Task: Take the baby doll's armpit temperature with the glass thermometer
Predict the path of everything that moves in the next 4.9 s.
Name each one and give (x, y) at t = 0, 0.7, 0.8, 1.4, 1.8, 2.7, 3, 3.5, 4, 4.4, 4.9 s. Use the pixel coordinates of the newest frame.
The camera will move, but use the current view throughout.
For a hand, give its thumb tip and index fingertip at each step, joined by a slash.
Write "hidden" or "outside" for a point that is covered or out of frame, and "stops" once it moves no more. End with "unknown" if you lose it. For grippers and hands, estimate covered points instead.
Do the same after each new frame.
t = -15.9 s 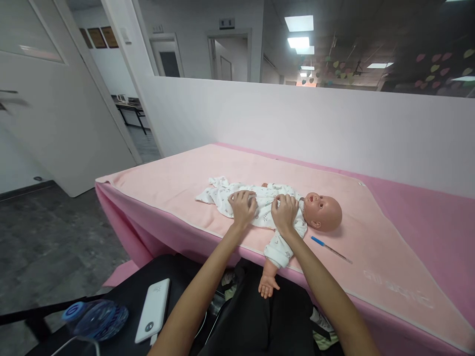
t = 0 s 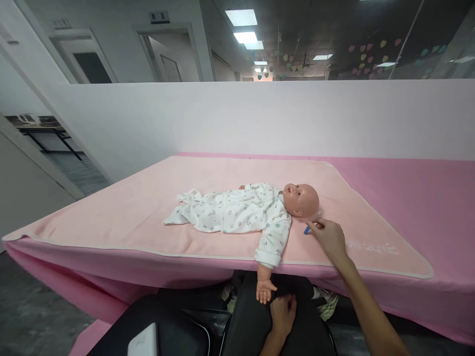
glass thermometer with blue cap: (315, 226) (341, 197) (309, 223) (311, 225) (323, 221) (327, 215) (312, 239) (310, 238) (308, 232) stops
right hand: (307, 220)/(312, 231) (331, 190)/(327, 202) (310, 212)/(313, 220) (332, 198)/(328, 209) (315, 218)/(319, 221) (319, 213)/(316, 215) (304, 237)/(301, 236) (304, 245)/(300, 227) (303, 250)/(302, 228) (305, 247)/(302, 228) (307, 231)/(298, 220)

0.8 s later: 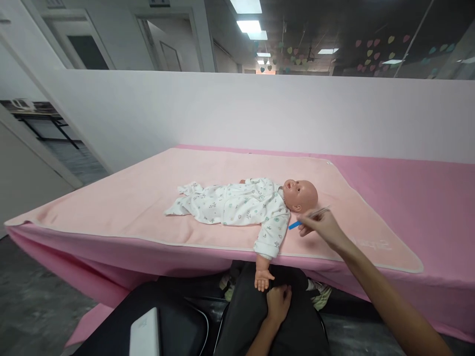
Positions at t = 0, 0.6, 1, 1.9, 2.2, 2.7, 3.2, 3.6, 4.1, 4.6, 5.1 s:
glass thermometer with blue cap: (308, 219) (310, 220) (322, 217) (326, 211) (310, 234) (308, 233) (306, 228) stops
left hand: (287, 289)/(289, 299) (287, 290)/(289, 301) (288, 290)/(290, 300) (287, 289)/(289, 300) (287, 289)/(289, 300) (287, 289)/(289, 300) (287, 289)/(289, 300) (288, 289)/(289, 300) (288, 291)/(291, 305) (295, 235)/(284, 245) (273, 195)/(275, 197)
right hand: (309, 209)/(312, 216) (331, 196)/(327, 206) (314, 215)/(317, 218) (318, 210)/(315, 211) (302, 233)/(299, 232) (301, 241)/(298, 224) (301, 245)/(300, 224) (303, 242)/(300, 225) (305, 227)/(297, 216) (273, 201)/(264, 192) (276, 201)/(274, 204)

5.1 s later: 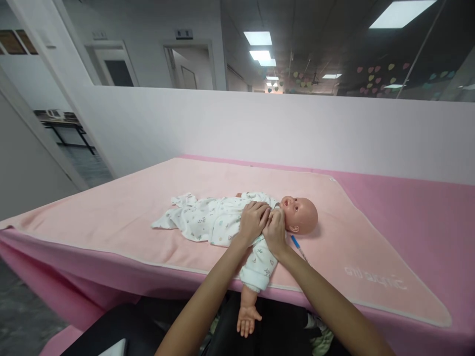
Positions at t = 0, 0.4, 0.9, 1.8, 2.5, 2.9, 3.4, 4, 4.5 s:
right hand: (271, 218)/(268, 223) (272, 217)/(268, 221) (270, 217)/(267, 220) (271, 216)/(266, 218) (269, 218)/(263, 219) (271, 216)/(265, 216) (269, 213)/(268, 213) (272, 214)/(269, 212) (270, 214)/(266, 216)

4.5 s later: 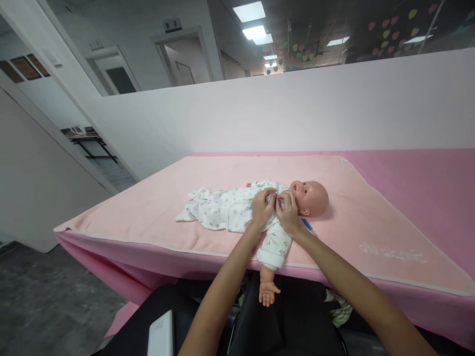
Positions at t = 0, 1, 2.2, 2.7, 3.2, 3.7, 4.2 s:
left hand: (274, 195)/(277, 193) (270, 193)/(273, 193) (269, 199)/(274, 195) (263, 205)/(266, 205) (263, 201)/(265, 200) (262, 201)/(264, 202) (265, 203)/(267, 198)

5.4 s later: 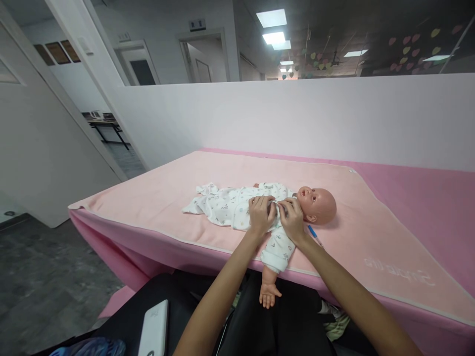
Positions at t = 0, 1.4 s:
left hand: (272, 203)/(274, 201) (253, 200)/(254, 200)

